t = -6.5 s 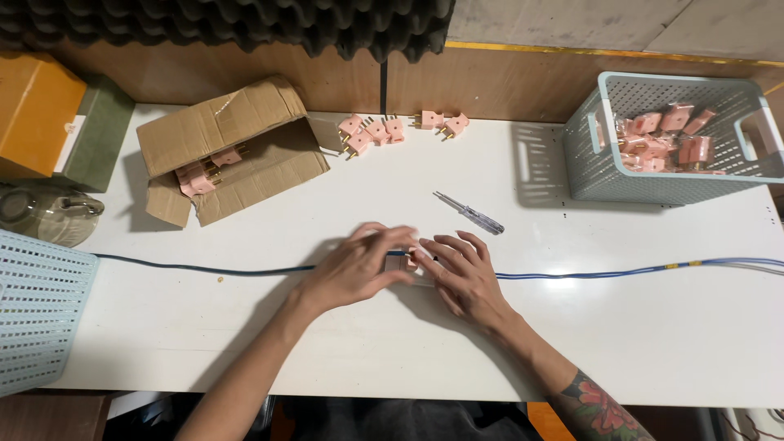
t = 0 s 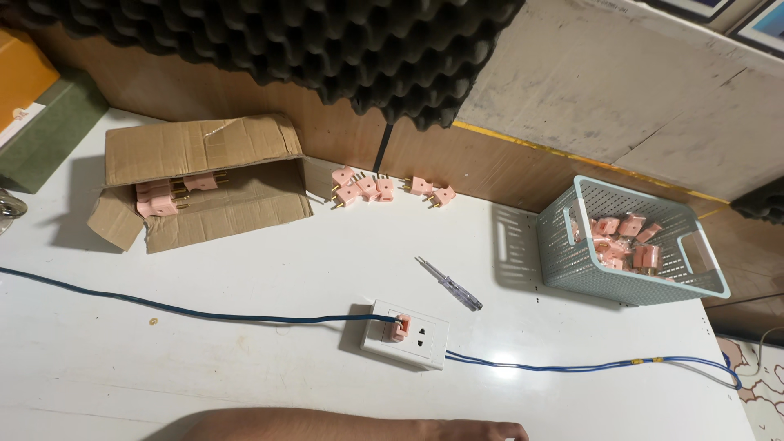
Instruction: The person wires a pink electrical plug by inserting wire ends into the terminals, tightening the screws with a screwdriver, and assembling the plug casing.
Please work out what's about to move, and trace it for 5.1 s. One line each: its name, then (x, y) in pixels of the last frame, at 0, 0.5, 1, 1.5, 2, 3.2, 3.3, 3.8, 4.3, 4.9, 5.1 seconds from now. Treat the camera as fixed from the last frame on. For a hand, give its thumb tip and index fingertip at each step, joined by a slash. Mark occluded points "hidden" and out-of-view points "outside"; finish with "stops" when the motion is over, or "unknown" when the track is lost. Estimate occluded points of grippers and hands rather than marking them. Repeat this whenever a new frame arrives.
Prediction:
pink plug with dark blue cable: (401, 327) (401, 327) (401, 327) (401, 327) (401, 327) (401, 327) (401, 327) (413, 297) (446, 302) (441, 306) (438, 308)

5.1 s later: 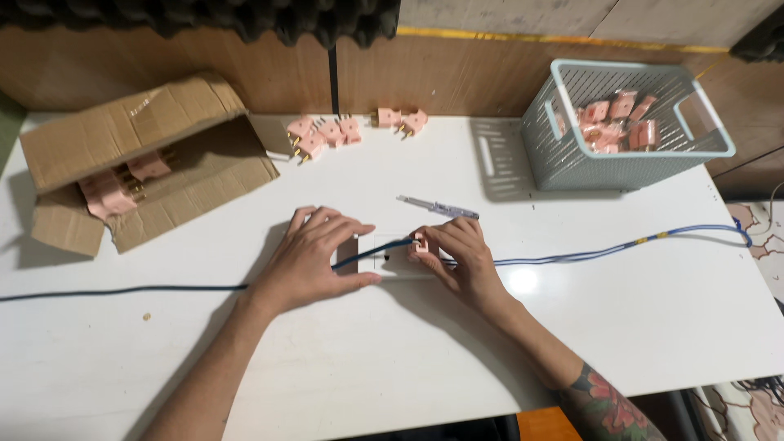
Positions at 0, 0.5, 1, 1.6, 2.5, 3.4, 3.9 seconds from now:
clear-handled tester screwdriver: (440, 208) (440, 208) (434, 198) (411, 208) (411, 206) (404, 203) (404, 204)
left hand: (377, 281)/(371, 232) (378, 285)/(370, 235) (362, 201)/(358, 189) (376, 220)/(368, 194) (370, 212)/(367, 208) (365, 206)/(361, 202) (364, 206)/(362, 202)
right hand: (414, 254)/(414, 233) (431, 257)/(430, 226) (436, 206)/(432, 195) (424, 215)/(420, 204) stops

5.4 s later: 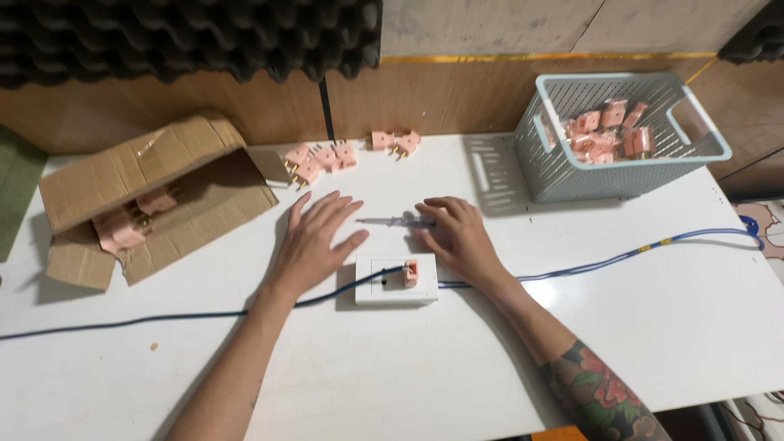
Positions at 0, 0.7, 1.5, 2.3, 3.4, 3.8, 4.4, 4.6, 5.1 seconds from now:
left hand: (368, 236)/(362, 206) (315, 214)/(326, 175) (269, 187)/(337, 183) (225, 184)/(307, 179) (297, 203)/(348, 193) (293, 199)/(347, 197) (346, 232)/(347, 204) (348, 234)/(338, 186) (356, 236)/(338, 184)
right hand: (420, 233)/(417, 207) (460, 197)/(461, 164) (520, 180)/(463, 162) (526, 185)/(459, 187) (497, 195)/(448, 187) (516, 188)/(464, 206) (448, 227)/(439, 221) (446, 226)/(449, 201) (429, 233)/(448, 184)

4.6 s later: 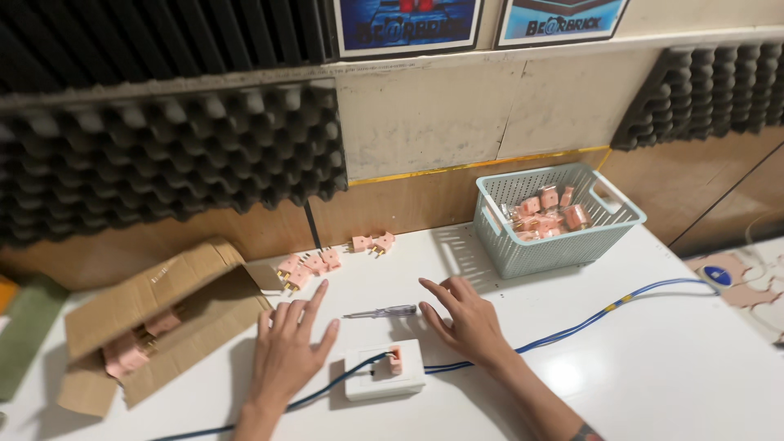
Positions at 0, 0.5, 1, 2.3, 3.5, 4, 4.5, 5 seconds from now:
left hand: (336, 324)/(324, 282) (343, 326)/(324, 279) (340, 324)/(315, 281) (281, 300)/(324, 301) (274, 316)/(313, 286) (379, 396)/(374, 340) (379, 391)/(378, 338) (344, 333)/(336, 302)
right hand: (423, 305)/(422, 281) (410, 313)/(419, 267) (411, 309)/(424, 262) (469, 265)/(442, 264) (469, 277)/(433, 270) (407, 361)/(393, 321) (421, 325)/(413, 284) (417, 330)/(413, 288)

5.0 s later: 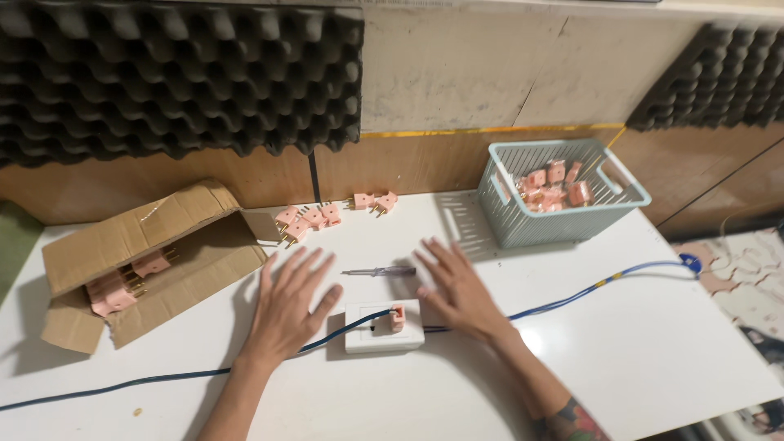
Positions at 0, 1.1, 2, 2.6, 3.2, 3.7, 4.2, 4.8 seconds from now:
left hand: (344, 290)/(334, 259) (265, 248)/(339, 248) (261, 251)/(315, 292) (335, 275)/(321, 323) (342, 283)/(340, 269) (350, 275)/(339, 275) (351, 243)/(338, 229) (364, 252)/(342, 258)
right hand: (415, 293)/(413, 252) (494, 229)/(456, 243) (512, 222)/(472, 250) (428, 272)/(413, 280) (417, 255)/(416, 248) (394, 276)/(407, 226) (392, 262)/(398, 233) (402, 255)/(401, 229)

